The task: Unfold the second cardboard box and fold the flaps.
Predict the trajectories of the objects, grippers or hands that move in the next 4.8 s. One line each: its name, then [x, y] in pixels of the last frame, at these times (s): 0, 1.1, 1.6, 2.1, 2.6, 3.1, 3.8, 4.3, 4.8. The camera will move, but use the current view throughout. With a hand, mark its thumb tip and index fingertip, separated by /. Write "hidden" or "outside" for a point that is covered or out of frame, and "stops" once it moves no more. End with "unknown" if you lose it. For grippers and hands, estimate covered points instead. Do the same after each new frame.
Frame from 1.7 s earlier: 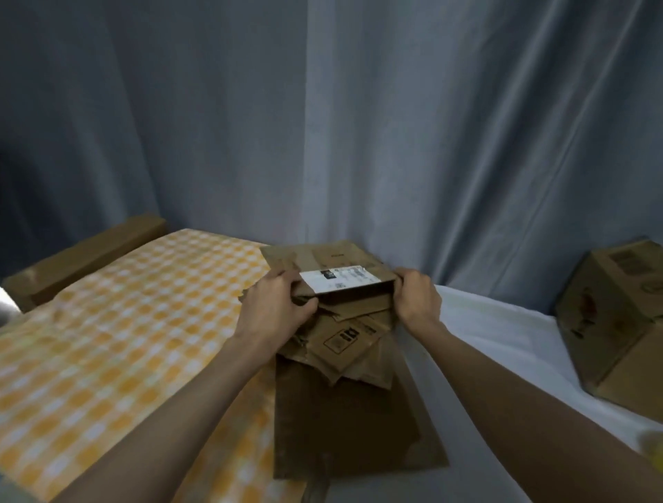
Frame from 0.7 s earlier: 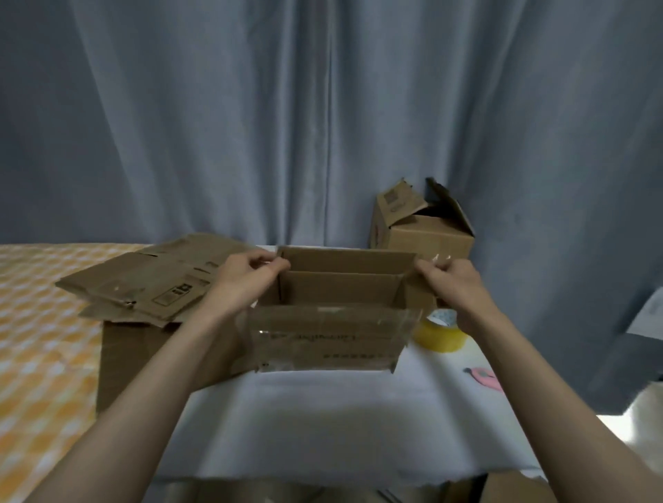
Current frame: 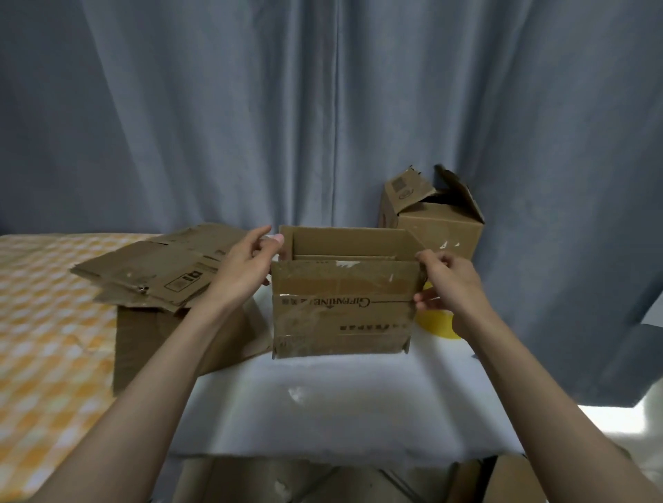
small cardboard box with white label: [345, 296] [347, 315] [349, 317] [350, 317] [348, 318] [352, 317] [358, 317] [365, 317] [350, 313]
left hand: [280, 231]/[274, 220] [291, 269]/[298, 268] [299, 256]/[301, 247] [330, 273]/[321, 244] [351, 295]/[328, 251] [347, 284]/[336, 248] [350, 269]/[335, 261] [359, 270]/[342, 259] [347, 268]/[331, 255]
right hand: [418, 252]/[418, 263] [399, 261]/[400, 258] [370, 260]/[379, 236] [367, 248]/[356, 253] [381, 255]/[361, 252] [357, 266]/[350, 260] [369, 270]/[375, 251] [378, 272]/[386, 253] [365, 274]/[371, 258]

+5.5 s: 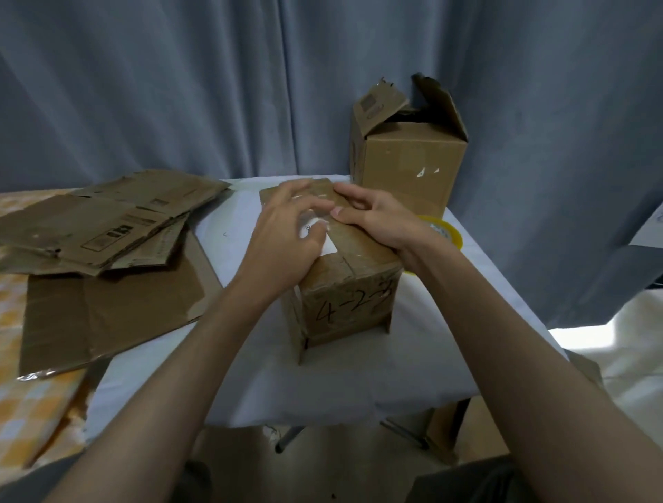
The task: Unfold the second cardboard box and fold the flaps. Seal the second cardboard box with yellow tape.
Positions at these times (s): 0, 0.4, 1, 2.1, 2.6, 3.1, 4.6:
small cardboard box with white label: [334, 270] [319, 267] [308, 262] [338, 263] stops
yellow tape roll: [435, 239] [435, 239] [420, 238] [440, 56] [524, 7] hidden [331, 98]
left hand: [321, 221]/[331, 192] [328, 274]/[330, 209] [286, 330]/[315, 213] [373, 113]/[363, 75] [350, 102]/[356, 100] [374, 83]/[364, 76] [257, 167]/[237, 184]
right hand: [333, 213]/[334, 188] [398, 217]/[388, 203] [427, 256]/[422, 236] [423, 187]/[418, 148] [416, 183]/[416, 141] [426, 141]/[412, 105] [346, 173]/[356, 136]

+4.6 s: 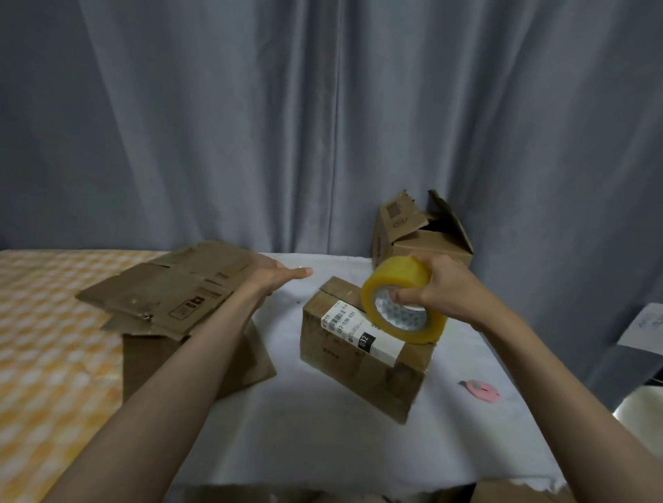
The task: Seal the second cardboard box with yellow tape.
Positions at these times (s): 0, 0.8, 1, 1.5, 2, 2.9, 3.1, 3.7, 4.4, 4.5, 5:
small cardboard box with white label: [367, 347] [367, 347] [367, 347] [362, 351] [363, 353] [360, 351] [359, 349] [357, 350] [347, 345] [346, 343] [342, 338]
yellow tape roll: [404, 300] [400, 302] [406, 299] [402, 297] [392, 298] [450, 313] [492, 332] [485, 361] [473, 351] [470, 352] [484, 341]
left hand: [314, 268]/[293, 275] [314, 296]/[301, 317] [310, 269]/[315, 283] [318, 318]/[309, 293] [348, 338]/[334, 297] [359, 342]/[340, 312] [359, 344]/[340, 311] [360, 347]/[343, 310] [364, 352]/[363, 301] [397, 355]/[384, 295] [422, 353]/[407, 295]
right hand: [387, 294]/[394, 266] [403, 301]/[420, 260] [411, 306]/[434, 280] [410, 305]/[421, 286] [395, 306]/[411, 288] [454, 303]/[453, 264] [500, 319]/[478, 276] [487, 352]/[473, 316] [466, 341]/[457, 308] [461, 341]/[454, 309] [470, 335]/[452, 299]

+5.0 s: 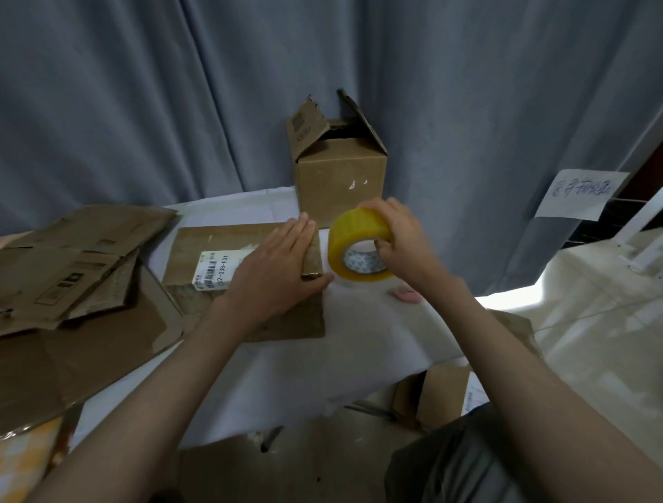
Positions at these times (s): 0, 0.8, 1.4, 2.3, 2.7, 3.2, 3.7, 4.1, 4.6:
yellow tape roll: [362, 246] [377, 261] [361, 265] stops
small pink cutter: [407, 295] [407, 295] [405, 289] [359, 256] [351, 248] [344, 249] [416, 279] [407, 293] [407, 293]
left hand: [335, 274]/[312, 215] [335, 274]/[314, 215] [338, 256]/[315, 215] [341, 245]/[341, 235] [341, 235]/[345, 233] [340, 237]/[345, 234] [342, 236]/[345, 232] [336, 225]/[337, 216] [317, 229]/[321, 222]
right hand: [384, 242]/[361, 208] [388, 251]/[369, 223] [395, 294]/[403, 280] [347, 249]/[353, 248] [345, 241]/[349, 241] [341, 246]/[339, 245] [410, 275]/[418, 278] [344, 226]/[337, 223] [330, 240]/[324, 243]

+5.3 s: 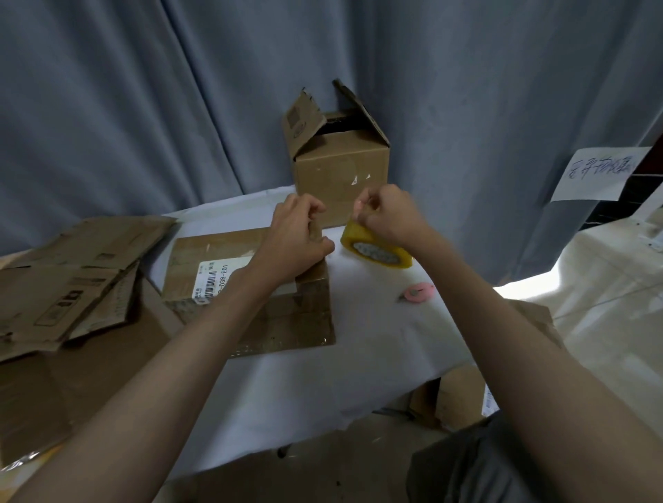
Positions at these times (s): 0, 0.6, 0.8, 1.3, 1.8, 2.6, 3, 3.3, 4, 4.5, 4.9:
small cardboard box with white label: [252, 290] [252, 290] [252, 290] [252, 290] [252, 290] [250, 293] [256, 294] [244, 310] [241, 312] [247, 319] [250, 294]
yellow tape roll: [377, 245] [381, 267] [384, 270] [378, 270] [364, 248] [369, 265] stops
left hand: [330, 239]/[324, 209] [372, 225]/[368, 223] [367, 230]/[364, 230] [358, 220]/[355, 223] [346, 220]/[331, 176] [257, 263]/[251, 239] [187, 257]/[179, 255] [180, 277]/[164, 294] [176, 291]/[171, 273] [194, 323]/[169, 292] [199, 285]/[185, 270]
right hand: [359, 212]/[355, 217] [372, 227]/[369, 227] [375, 227]/[371, 225] [372, 231]/[369, 226] [365, 235]/[362, 223] [306, 242]/[325, 240] [312, 244]/[325, 251] [303, 251]/[316, 259] [304, 255]/[316, 260] [310, 279]/[323, 279] [302, 252]/[312, 256]

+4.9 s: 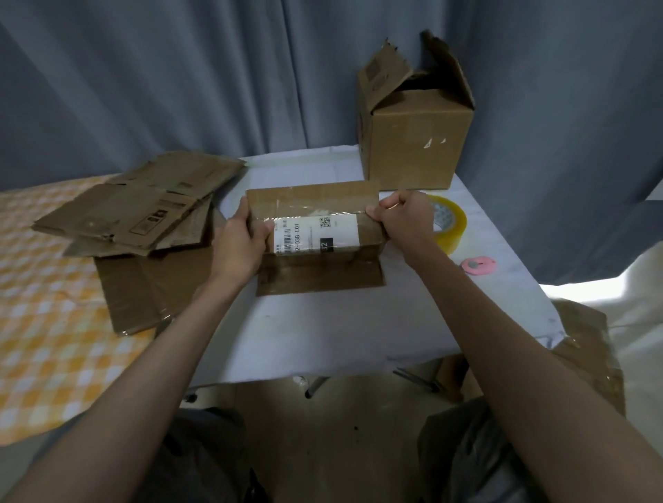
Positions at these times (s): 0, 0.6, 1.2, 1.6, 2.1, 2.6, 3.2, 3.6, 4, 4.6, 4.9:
small cardboard box with white label: [317, 234] [320, 248] stops
yellow tape roll: [437, 224] [437, 224] [426, 222] [445, 205] [452, 196] [462, 219] [452, 216] [453, 228] [456, 258] [435, 270] [431, 270]
left hand: [272, 219]/[259, 204] [276, 228]/[262, 231] [372, 227]/[392, 211] [400, 199]/[402, 194] [408, 179]/[416, 169] [407, 188]/[411, 179] [406, 188]/[408, 190] [390, 179]/[395, 183] [375, 175]/[381, 179] stops
right hand: [367, 204]/[378, 209] [374, 206]/[382, 213] [415, 205]/[410, 206] [451, 237]/[447, 210] [450, 229]/[453, 201] [452, 229]/[448, 205] [445, 226]/[441, 209] [441, 193]/[441, 206] [430, 216]/[429, 231] [422, 220]/[421, 239] [420, 236]/[427, 248]

